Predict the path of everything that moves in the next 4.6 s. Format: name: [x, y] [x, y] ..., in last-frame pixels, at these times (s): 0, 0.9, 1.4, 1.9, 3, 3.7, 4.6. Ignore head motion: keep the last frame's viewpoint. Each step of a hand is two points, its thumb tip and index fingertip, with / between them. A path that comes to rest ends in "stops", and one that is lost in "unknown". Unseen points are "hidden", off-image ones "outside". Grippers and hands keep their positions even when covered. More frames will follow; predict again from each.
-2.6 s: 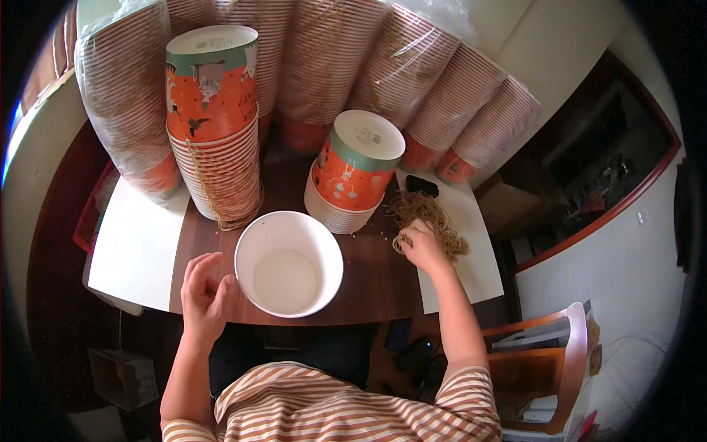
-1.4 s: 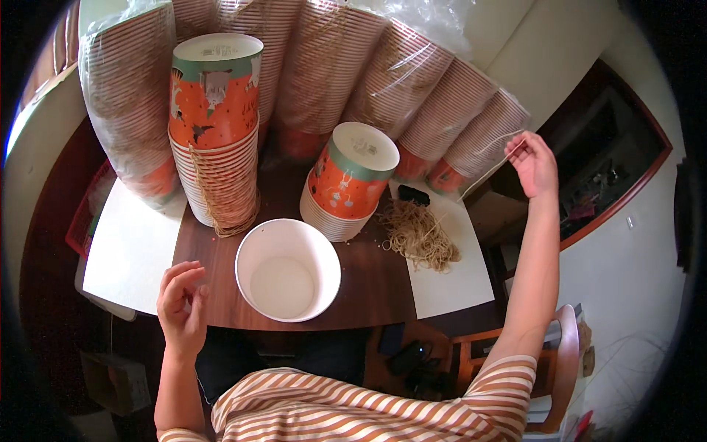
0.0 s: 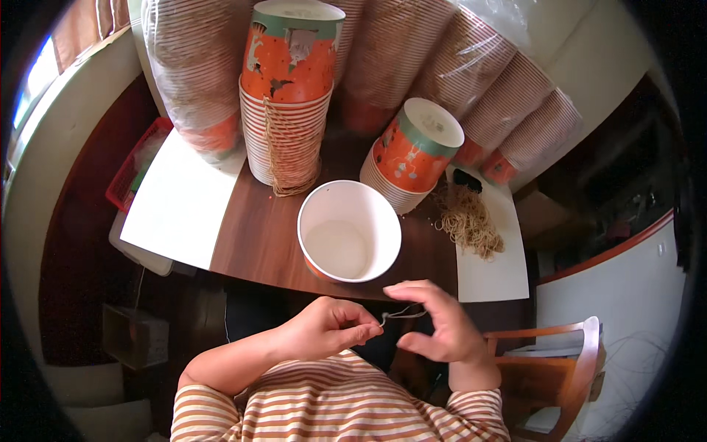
orange paper bucket with white interior: [347, 233] [347, 233] [347, 233] [347, 233] [347, 233] [355, 237] [366, 236]
piece of twine: [402, 314] [361, 314] [368, 320] [369, 304] [391, 220] [392, 219] [321, 285]
left hand: [373, 330]/[377, 333] [354, 315]/[358, 321] [360, 325]/[362, 314] [342, 300]/[349, 288] [303, 202]/[312, 200] [308, 207]/[317, 203] [302, 272]/[307, 276]
right hand: [396, 337]/[397, 295] [369, 315]/[370, 307] [372, 319]/[376, 312] [363, 290]/[365, 285] [328, 207]/[332, 207] [325, 205]/[326, 206] [318, 312]/[313, 308]

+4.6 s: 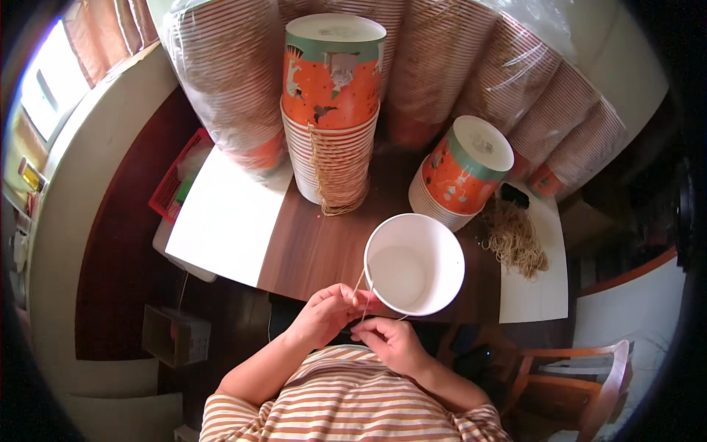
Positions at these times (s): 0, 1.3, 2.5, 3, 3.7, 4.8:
orange paper bucket with white interior: [412, 266] [415, 259] [365, 255] [363, 255] [363, 256] [356, 257]
piece of twine: [366, 309] [381, 310] [371, 329] [366, 313] [364, 309] [357, 329]
left hand: [348, 296]/[353, 301] [372, 309]/[380, 293] [372, 306]/[371, 313] [360, 313]/[356, 307] [354, 317]/[359, 309] unknown
right hand: [361, 334]/[356, 329] [378, 325]/[380, 322] [376, 304]/[368, 301] stops

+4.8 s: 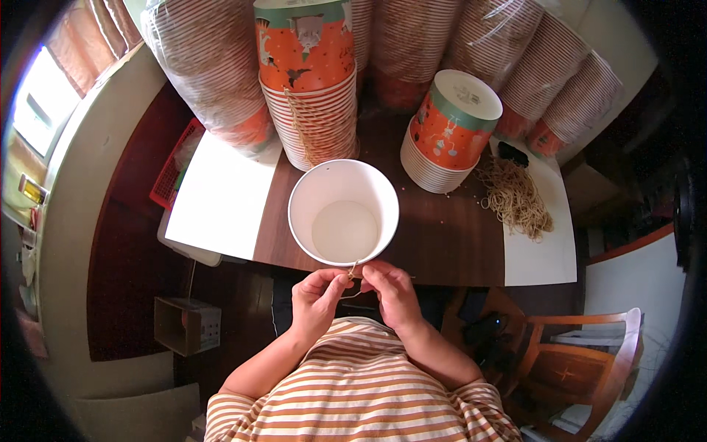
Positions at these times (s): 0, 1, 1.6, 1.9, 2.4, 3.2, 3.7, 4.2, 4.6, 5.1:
orange paper bucket with white interior: [344, 214] [330, 217] [334, 214] [337, 213] [335, 206] [330, 206] [382, 195] [388, 198] stops
piece of twine: [353, 294] [356, 295] [355, 276] [355, 275] [365, 291] [370, 292] [398, 287] [405, 265] [374, 289] [387, 269]
right hand: [367, 270]/[358, 266] [371, 257]/[376, 257] [350, 283]/[348, 279] [352, 281]/[346, 278] [358, 254]/[349, 257] [361, 249]/[353, 254] [426, 223]/[421, 228] [354, 312]/[352, 281] [382, 281]/[386, 280] [367, 317]/[358, 276]

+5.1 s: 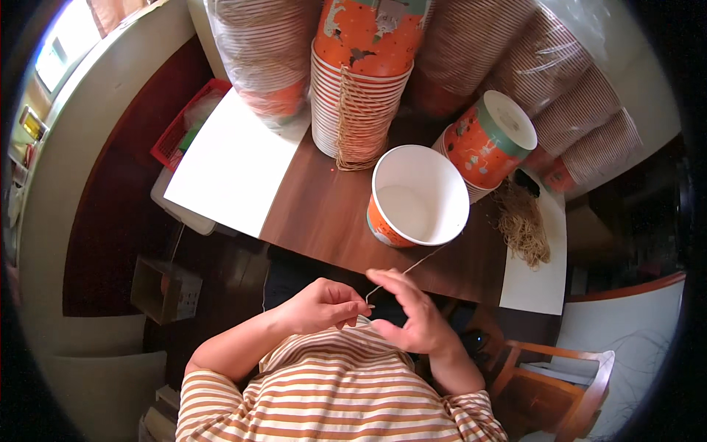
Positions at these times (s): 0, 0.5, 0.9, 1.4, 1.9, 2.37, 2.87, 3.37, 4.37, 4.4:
orange paper bucket with white interior: [416, 198] [416, 198] [416, 198] [416, 198] [416, 198] [416, 198] [416, 198] [426, 212] stops
piece of twine: [403, 272] [407, 271] [409, 272] [434, 266] [407, 186] [388, 194] [379, 196] [372, 195] [405, 251] [406, 251]
left hand: [364, 302]/[367, 315] [361, 291]/[368, 303] [363, 301]/[363, 303] [363, 302]/[378, 292] [373, 165]/[370, 149] [361, 200]/[369, 192] [362, 195]/[365, 194] [365, 198]/[366, 192] [363, 269]/[364, 272] [366, 267]/[368, 271]
right hand: [377, 317]/[378, 274] [374, 297]/[377, 293] [373, 300]/[377, 293] [383, 303]/[390, 297] [407, 189]/[408, 191] [390, 197]/[392, 198] [387, 194]/[388, 196] [383, 193]/[385, 195] [417, 269]/[415, 253] [417, 269]/[417, 254]

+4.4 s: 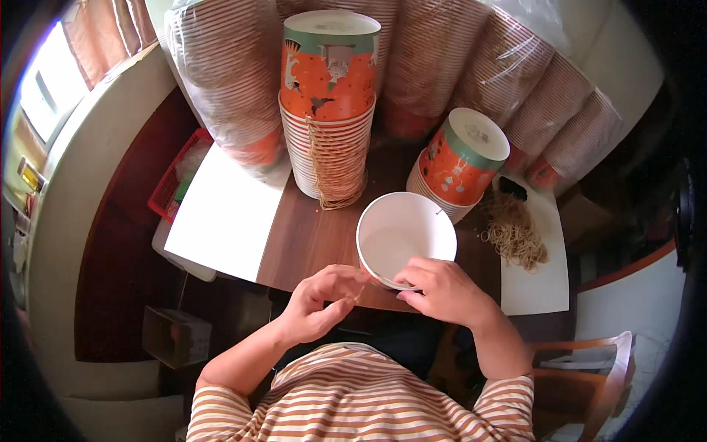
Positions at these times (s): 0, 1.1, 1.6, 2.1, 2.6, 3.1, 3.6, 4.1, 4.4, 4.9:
orange paper bucket with white interior: [404, 241] [404, 247] [393, 250] [393, 260] [358, 247] [342, 246] [343, 245] [344, 246] [345, 246] [339, 245]
piece of twine: [389, 281] [374, 280] [410, 263] [403, 270] [368, 250] [354, 248] [354, 247] [355, 247] [356, 248] [344, 247]
left hand: [353, 301]/[355, 304] [363, 284]/[365, 284] [352, 298]/[357, 296] [352, 313]/[351, 307] [348, 310]/[346, 305] [343, 310]/[340, 306] [342, 312]/[344, 304] [344, 313]/[343, 306] [340, 313]/[342, 309] [335, 306]/[338, 303]
right hand: [404, 295]/[401, 281] [384, 285]/[382, 277] [382, 299]/[386, 299] [375, 322]/[376, 320] [360, 308]/[356, 300] [359, 303]/[349, 301] stops

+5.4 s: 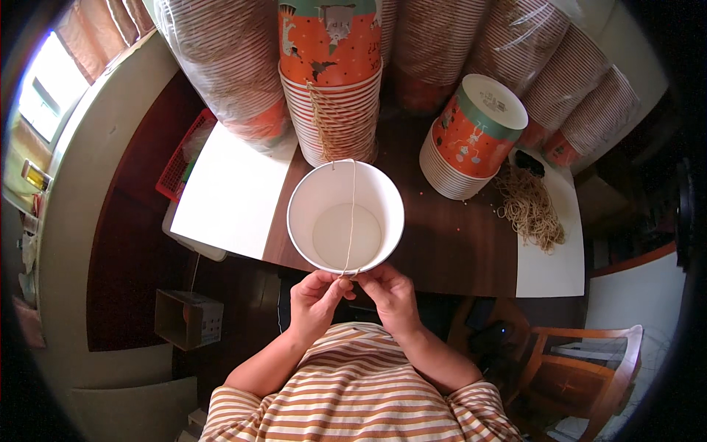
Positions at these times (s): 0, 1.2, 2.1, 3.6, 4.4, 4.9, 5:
orange paper bucket with white interior: [346, 219] [338, 216] [339, 216] [351, 213] [352, 207] [359, 224] [358, 232]
piece of twine: [352, 221] [331, 222] [326, 228] [327, 231] [333, 229] stops
left hand: [342, 283]/[346, 278] [334, 278]/[342, 279] [335, 286]/[336, 292] [352, 291]/[355, 286] [327, 280]/[321, 264] [313, 206]/[311, 193] [313, 207]/[312, 192]
right hand: [362, 277]/[358, 275] [352, 286]/[352, 278] [356, 277]/[354, 272] [357, 267]/[354, 273] [370, 269]/[369, 266] [413, 226]/[401, 222] [418, 225]/[407, 220]

